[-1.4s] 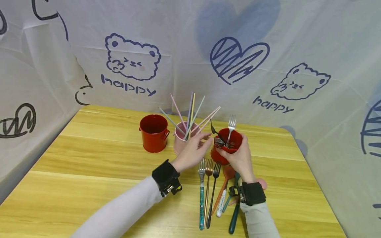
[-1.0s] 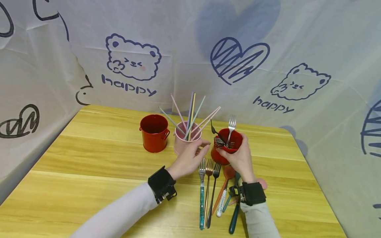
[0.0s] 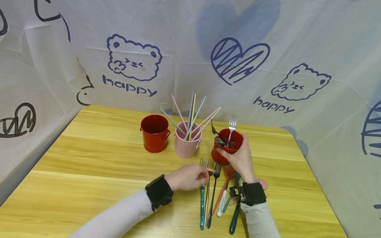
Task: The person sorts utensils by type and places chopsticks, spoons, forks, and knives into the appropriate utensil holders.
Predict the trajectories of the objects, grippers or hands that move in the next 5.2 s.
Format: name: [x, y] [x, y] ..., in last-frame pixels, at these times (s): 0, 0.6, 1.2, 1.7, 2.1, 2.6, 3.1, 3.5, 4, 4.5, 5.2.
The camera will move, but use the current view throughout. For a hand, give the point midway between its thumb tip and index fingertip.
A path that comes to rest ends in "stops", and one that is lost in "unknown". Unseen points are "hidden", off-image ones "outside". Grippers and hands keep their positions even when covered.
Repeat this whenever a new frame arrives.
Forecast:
fork with teal handle: [202, 194] [202, 194] [198, 194] [197, 192] [196, 191] [195, 186] [198, 184] [199, 184] [201, 176] [203, 162] [209, 117]
left hand: [206, 178] [206, 186] [202, 187] [199, 186] [199, 184] [198, 182] [200, 175] [201, 177] [202, 171] [204, 158] [209, 120]

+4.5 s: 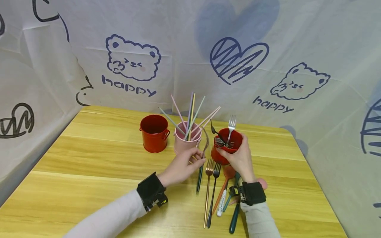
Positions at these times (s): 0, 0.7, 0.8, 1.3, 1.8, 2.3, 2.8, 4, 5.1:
fork with teal handle: [202, 162] [209, 117] [211, 116] [219, 122] [225, 139] stops
left hand: [203, 158] [208, 120] [209, 117] [216, 119] [217, 133] [209, 139] [205, 149] [209, 176] [208, 185]

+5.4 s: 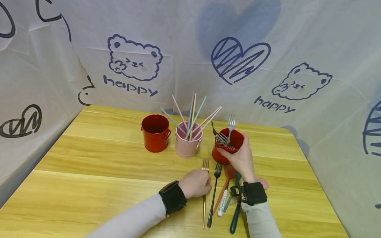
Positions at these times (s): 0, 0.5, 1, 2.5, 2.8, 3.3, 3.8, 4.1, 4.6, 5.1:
gold fork: [205, 192] [200, 191] [200, 191] [202, 171] [202, 165] [204, 155] [204, 145] [206, 133] [206, 107] [218, 118]
left hand: [206, 185] [202, 182] [202, 181] [203, 164] [203, 158] [203, 151] [204, 142] [205, 132] [206, 108] [217, 118]

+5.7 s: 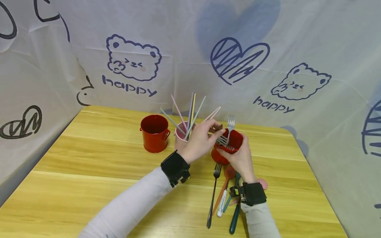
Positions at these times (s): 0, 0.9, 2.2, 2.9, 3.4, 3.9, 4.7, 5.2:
left hand: [220, 129] [208, 144] [215, 187] [213, 189] [213, 188] [209, 187] [209, 185] [205, 185]

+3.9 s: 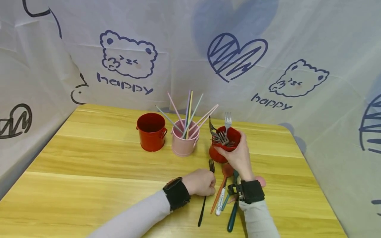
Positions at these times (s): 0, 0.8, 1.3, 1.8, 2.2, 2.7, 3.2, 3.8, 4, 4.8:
black fork: [206, 193] [207, 193] [204, 191] [201, 183] [198, 171] [201, 144] [200, 110] [214, 127] [221, 137] [219, 137]
left hand: [207, 186] [207, 184] [203, 184] [202, 175] [199, 166] [201, 143] [201, 114] [211, 123] [211, 124] [196, 138]

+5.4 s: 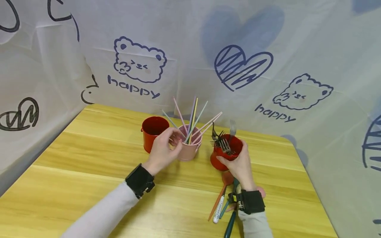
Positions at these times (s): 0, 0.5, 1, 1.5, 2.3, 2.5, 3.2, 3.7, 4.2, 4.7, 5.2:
red metal bucket: [155, 134] [156, 135] [156, 135] [156, 136] [155, 143] [155, 143] [155, 145] stops
gold spoon with dark green handle: [234, 215] [234, 215] [234, 215] [234, 215] [234, 213] [234, 212] [235, 208] [237, 203] [237, 201] [237, 187] [233, 174]
pink spoon: [249, 202] [249, 202] [249, 202] [249, 202] [249, 202] [249, 202] [244, 194] [242, 187] [239, 187] stops
left hand: [180, 137] [160, 125] [159, 123] [159, 123] [158, 131] [158, 131] [156, 134] [157, 135] unknown
right hand: [224, 146] [227, 148] [231, 152] [240, 179] [232, 201] [230, 204] [230, 199] [232, 194] [234, 192] [233, 179] [229, 168]

